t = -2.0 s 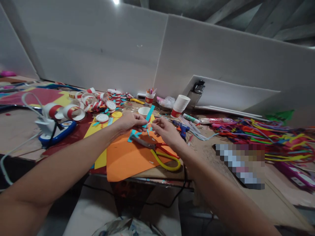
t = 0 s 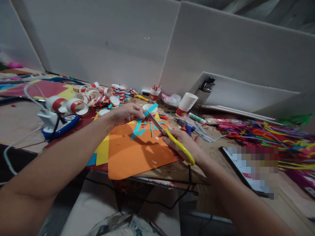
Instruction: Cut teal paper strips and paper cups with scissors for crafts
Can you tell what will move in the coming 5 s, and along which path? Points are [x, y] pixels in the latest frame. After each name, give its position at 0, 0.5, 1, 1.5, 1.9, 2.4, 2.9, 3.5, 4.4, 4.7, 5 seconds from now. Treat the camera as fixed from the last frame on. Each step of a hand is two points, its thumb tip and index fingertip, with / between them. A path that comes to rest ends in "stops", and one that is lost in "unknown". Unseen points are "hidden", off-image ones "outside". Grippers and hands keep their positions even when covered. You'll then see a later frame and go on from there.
yellow and red handled scissors: [167, 134] [167, 134] [169, 139] [160, 151] stops
teal paper strip: [150, 109] [150, 110] [149, 119] [144, 116] [145, 119] [145, 119] [147, 117] [151, 118] [161, 116] stops
short teal paper piece: hidden hidden hidden hidden hidden hidden [153, 119] [155, 119] [162, 116] hidden hidden
left hand: [146, 118]/[140, 117] [146, 118]/[141, 118] [147, 124]/[143, 123] [144, 119]/[141, 119] [145, 122]/[144, 120] [145, 121]/[143, 119] [150, 119]/[147, 118] [153, 120]/[151, 118] [161, 111]/[157, 116] [163, 116]/[159, 118] [162, 115]/[159, 116]
right hand: [161, 138]/[160, 140] [161, 138]/[160, 141] [163, 142]/[165, 149] [165, 156]/[160, 151] [157, 139]/[157, 142] [153, 127]/[151, 127] [157, 120]/[157, 122] [156, 121]/[157, 122] [161, 118]/[163, 118] stops

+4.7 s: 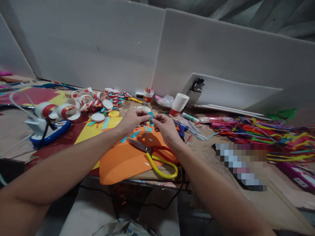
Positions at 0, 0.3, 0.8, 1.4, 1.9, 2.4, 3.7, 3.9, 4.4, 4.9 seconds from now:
yellow and red handled scissors: [151, 153] [151, 153] [151, 153] [151, 153] [151, 153] [151, 153] [151, 153] [151, 153] [150, 152] [159, 138]
teal paper strip: [151, 117] [150, 116] [149, 117] [149, 116] [151, 115] [149, 116] [147, 111] [145, 110] [142, 106] [138, 103]
left hand: [154, 117]/[151, 119] [153, 116]/[151, 117] [152, 117]/[151, 118] [152, 116]/[149, 117] [151, 113]/[152, 116] [152, 116]/[148, 118] [149, 112]/[147, 114] [147, 110]/[145, 111] [144, 106]/[142, 107] [138, 104]/[135, 104]
right hand: [151, 119]/[152, 119] [151, 119]/[153, 121] [150, 121]/[153, 121] [150, 119]/[152, 125] [151, 118]/[154, 124] [150, 117]/[153, 122] [153, 116]/[154, 119] [153, 120]/[154, 124] [156, 160]/[154, 153] [161, 147]/[154, 135]

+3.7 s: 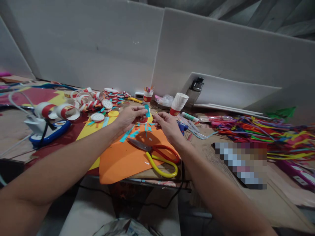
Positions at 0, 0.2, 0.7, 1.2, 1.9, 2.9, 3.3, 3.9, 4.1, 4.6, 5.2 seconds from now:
yellow and red handled scissors: [151, 151] [151, 151] [150, 151] [159, 137] [165, 112] [166, 117] [161, 119] [154, 123] stops
teal paper strip: [147, 111] [145, 109] [142, 106] [137, 103] [148, 116] [152, 115] [150, 114] [142, 104] stops
left hand: [149, 112]/[147, 113] [147, 109]/[144, 111] [144, 106]/[141, 107] [138, 103]/[135, 104] [146, 119]/[146, 118] [153, 116]/[151, 116] [151, 113]/[148, 114] [141, 104]/[140, 104] stops
right hand: [153, 115]/[154, 119] [153, 119]/[153, 123] [156, 159]/[154, 153] [161, 146]/[154, 134] [154, 115]/[160, 109] [154, 119]/[160, 113] unknown

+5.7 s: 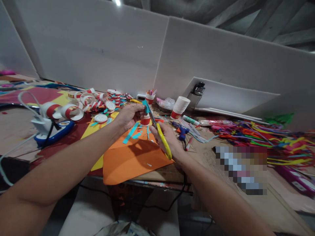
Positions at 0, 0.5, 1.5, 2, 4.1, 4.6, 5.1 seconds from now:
yellow and red handled scissors: [157, 127] [157, 128] [164, 124] [169, 117] [164, 122] [161, 123] [160, 124]
teal paper strip: [146, 107] [146, 108] [150, 114] [156, 128] [146, 106] [152, 112] [147, 108]
left hand: [145, 107]/[144, 107] [145, 108]/[144, 107] [151, 113]/[149, 115] [157, 130]/[156, 130] [149, 105]/[145, 107] [154, 112]/[151, 113] [148, 107]/[146, 107]
right hand: [149, 129]/[154, 133] [148, 130]/[154, 134] [155, 125]/[157, 128] [159, 122]/[165, 116] [155, 123]/[157, 120] [152, 125]/[155, 124] [152, 126]/[154, 127]

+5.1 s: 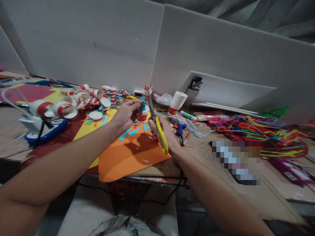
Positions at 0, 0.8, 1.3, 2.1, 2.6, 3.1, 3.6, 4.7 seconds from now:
yellow and red handled scissors: [156, 120] [154, 122] [150, 122] [150, 122] [150, 123] [153, 126] [156, 122] [155, 124]
left hand: [143, 103]/[142, 103] [144, 102]/[141, 104] [140, 97]/[136, 101] [140, 98]/[137, 101] [141, 98]/[139, 101] [144, 100]/[142, 102] [147, 105]/[146, 106] [146, 107]/[146, 107]
right hand: [147, 122]/[150, 123] [146, 122]/[149, 125] [142, 124]/[145, 126] [142, 125]/[147, 128] [142, 125]/[144, 127] [143, 126]/[146, 130] [147, 125]/[150, 126] [146, 125]/[152, 131]

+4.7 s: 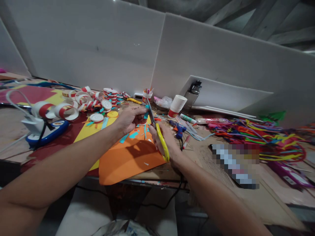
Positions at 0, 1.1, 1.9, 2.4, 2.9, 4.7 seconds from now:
teal paper strip: [147, 111] [156, 127] [148, 111] [146, 110] [147, 110] hidden
left hand: [147, 110]/[146, 110] [158, 128]/[157, 127] [150, 110]/[148, 111] [147, 110]/[147, 109] [149, 109]/[147, 111] [142, 123]/[140, 123]

